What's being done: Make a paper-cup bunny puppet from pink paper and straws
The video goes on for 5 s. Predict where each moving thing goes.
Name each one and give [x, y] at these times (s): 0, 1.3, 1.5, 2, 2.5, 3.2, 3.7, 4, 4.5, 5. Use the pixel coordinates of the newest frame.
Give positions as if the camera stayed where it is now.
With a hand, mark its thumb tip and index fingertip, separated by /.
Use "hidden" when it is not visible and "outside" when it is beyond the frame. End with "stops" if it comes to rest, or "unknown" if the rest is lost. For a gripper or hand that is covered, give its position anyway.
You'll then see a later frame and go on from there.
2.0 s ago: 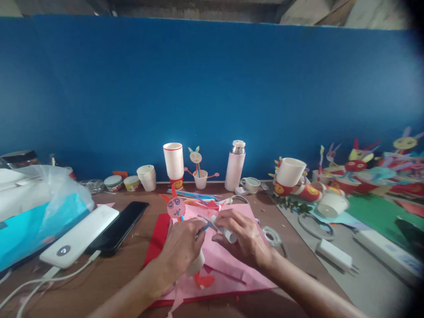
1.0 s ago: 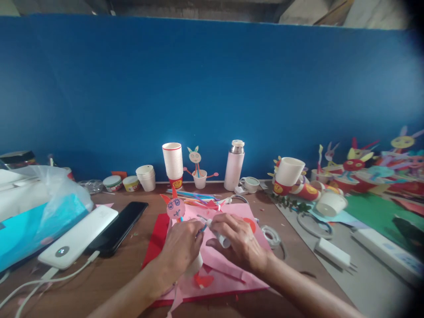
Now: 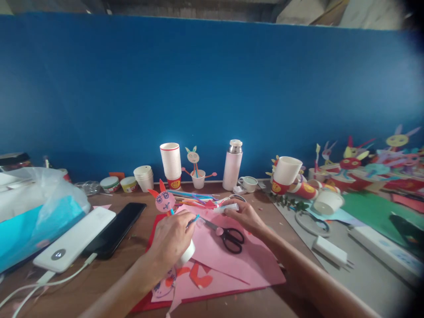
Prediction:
paper-cup bunny puppet with pink face and straws: [185, 250] [187, 251] [187, 251] [188, 251] [188, 252] [187, 252] [191, 257] [192, 260] [193, 262] [193, 265]
small pink paper paw cutout: [219, 231] hidden hidden hidden hidden hidden [206, 222] [204, 226] stops
left hand: [192, 222]/[196, 224] [192, 223]/[195, 225] [192, 223]/[196, 225] [194, 223]/[197, 226] [194, 224]/[198, 225] [194, 224]/[198, 225] [200, 228]/[202, 230] [200, 227]/[199, 238] [203, 230]/[202, 238] [200, 233]/[203, 240]
right hand: [227, 211]/[223, 206] [220, 228]/[221, 229] [222, 224]/[221, 227] [224, 221]/[222, 223] [226, 220]/[225, 223] [221, 230]/[218, 233] [211, 220]/[210, 224] [210, 223]/[208, 226] [211, 225]/[209, 228] [212, 225]/[211, 218]

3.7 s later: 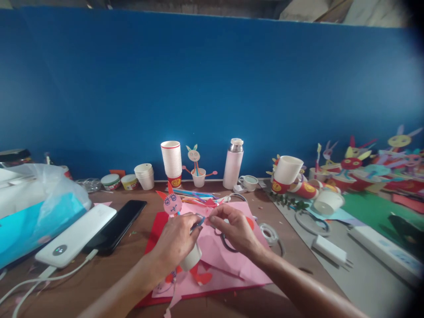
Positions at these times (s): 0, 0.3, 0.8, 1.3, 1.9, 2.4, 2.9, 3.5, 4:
left hand: [201, 226]/[203, 228] [201, 225]/[199, 235] [203, 228]/[202, 235] [200, 231]/[203, 237] [203, 226]/[199, 240] [201, 227]/[200, 239] [200, 229]/[201, 239] [201, 228]/[202, 240] [201, 230]/[205, 238]
right hand: [212, 218]/[211, 221] [210, 220]/[209, 224] [212, 222]/[210, 226] [212, 223]/[211, 215] [211, 224]/[211, 214] [207, 225]/[208, 231] stops

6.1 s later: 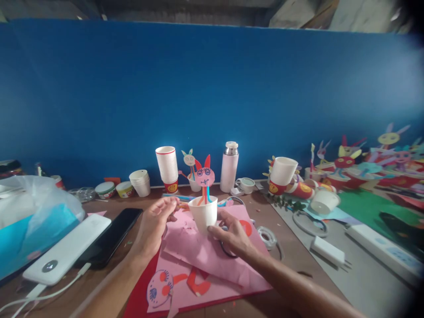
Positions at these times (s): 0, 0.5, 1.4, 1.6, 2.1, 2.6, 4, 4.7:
left hand: [177, 200]/[180, 202] [193, 213]/[194, 214] [191, 219]/[190, 219] [192, 216]/[193, 218] [196, 220]/[196, 213] [193, 215]/[194, 214] [189, 214]/[184, 220] [188, 214]/[189, 215]
right hand: [212, 228]/[208, 213] [213, 231]/[209, 216] [213, 233]/[211, 222] [213, 232]/[210, 218] stops

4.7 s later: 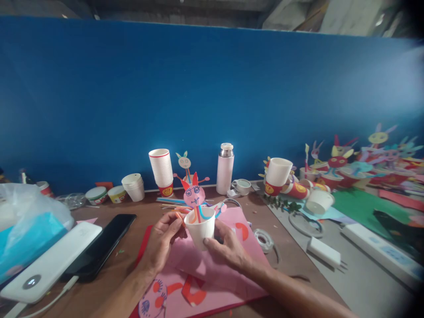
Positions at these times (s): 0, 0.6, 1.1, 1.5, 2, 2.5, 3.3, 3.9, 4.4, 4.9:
paper-cup bunny puppet with pink face and straws: [201, 228] [202, 227] [203, 225] [203, 224] [197, 224] [180, 215] [178, 216] [186, 217] [194, 217] [190, 217]
small pink paper paw cutout: [223, 208] [225, 208] [227, 207] [227, 207] [221, 207] [200, 196] [196, 198] [205, 198] [213, 197] [207, 195]
small pink paper paw cutout: hidden hidden hidden hidden hidden [212, 240] hidden hidden [210, 228] [211, 223]
left hand: [182, 220]/[183, 221] [182, 220]/[185, 220] [187, 222]/[189, 218] [193, 228]/[194, 220] [199, 239]/[198, 222] [183, 222]/[183, 216] [181, 223]/[179, 219] unknown
right hand: [205, 240]/[201, 226] [206, 238]/[201, 225] [207, 237]/[204, 224] [206, 236]/[205, 217] [201, 239]/[201, 225] [214, 224]/[209, 223] [213, 239]/[214, 241] [214, 230]/[211, 233] [213, 230]/[211, 232] [213, 222]/[212, 225]

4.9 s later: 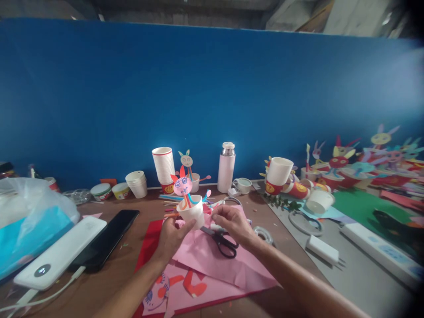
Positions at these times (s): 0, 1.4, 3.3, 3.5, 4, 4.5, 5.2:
paper-cup bunny puppet with pink face and straws: [191, 213] [194, 212] [214, 202] [216, 200] [217, 202] [213, 208] [208, 215]
white glue stick: hidden hidden hidden hidden [184, 191] [174, 193] [181, 200]
small pink paper paw cutout: [209, 193] [210, 186] [233, 185] [237, 184] [239, 192] [233, 196] [226, 202]
left hand: [193, 220]/[189, 215] [195, 218]/[193, 217] [218, 225]/[222, 217] [212, 223]/[217, 218] [183, 200]/[183, 198] [176, 200]/[178, 197] [183, 207]/[185, 204]
right hand: [214, 217]/[213, 220] [216, 212]/[214, 212] [214, 214]/[212, 208] [215, 212]/[212, 202] [214, 215]/[212, 204] unknown

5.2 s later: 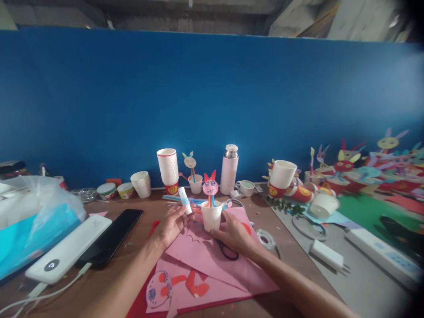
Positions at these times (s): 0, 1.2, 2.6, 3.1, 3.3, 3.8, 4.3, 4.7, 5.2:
white glue stick: [185, 201] [189, 206] [184, 209] [178, 210] [184, 214] [182, 211] [183, 213] [184, 214] [175, 207]
left hand: [187, 208]/[189, 205] [190, 213]/[194, 205] [194, 215]/[195, 218] [190, 211]/[189, 213] [195, 216]/[195, 214] [195, 212]/[193, 210] [198, 214]/[194, 215] [196, 213]/[194, 213] [185, 210]/[182, 214]
right hand: [215, 230]/[216, 218] [201, 215]/[194, 208] [200, 213]/[197, 214] [203, 212]/[198, 212] [205, 212]/[200, 214] [206, 213]/[198, 204] stops

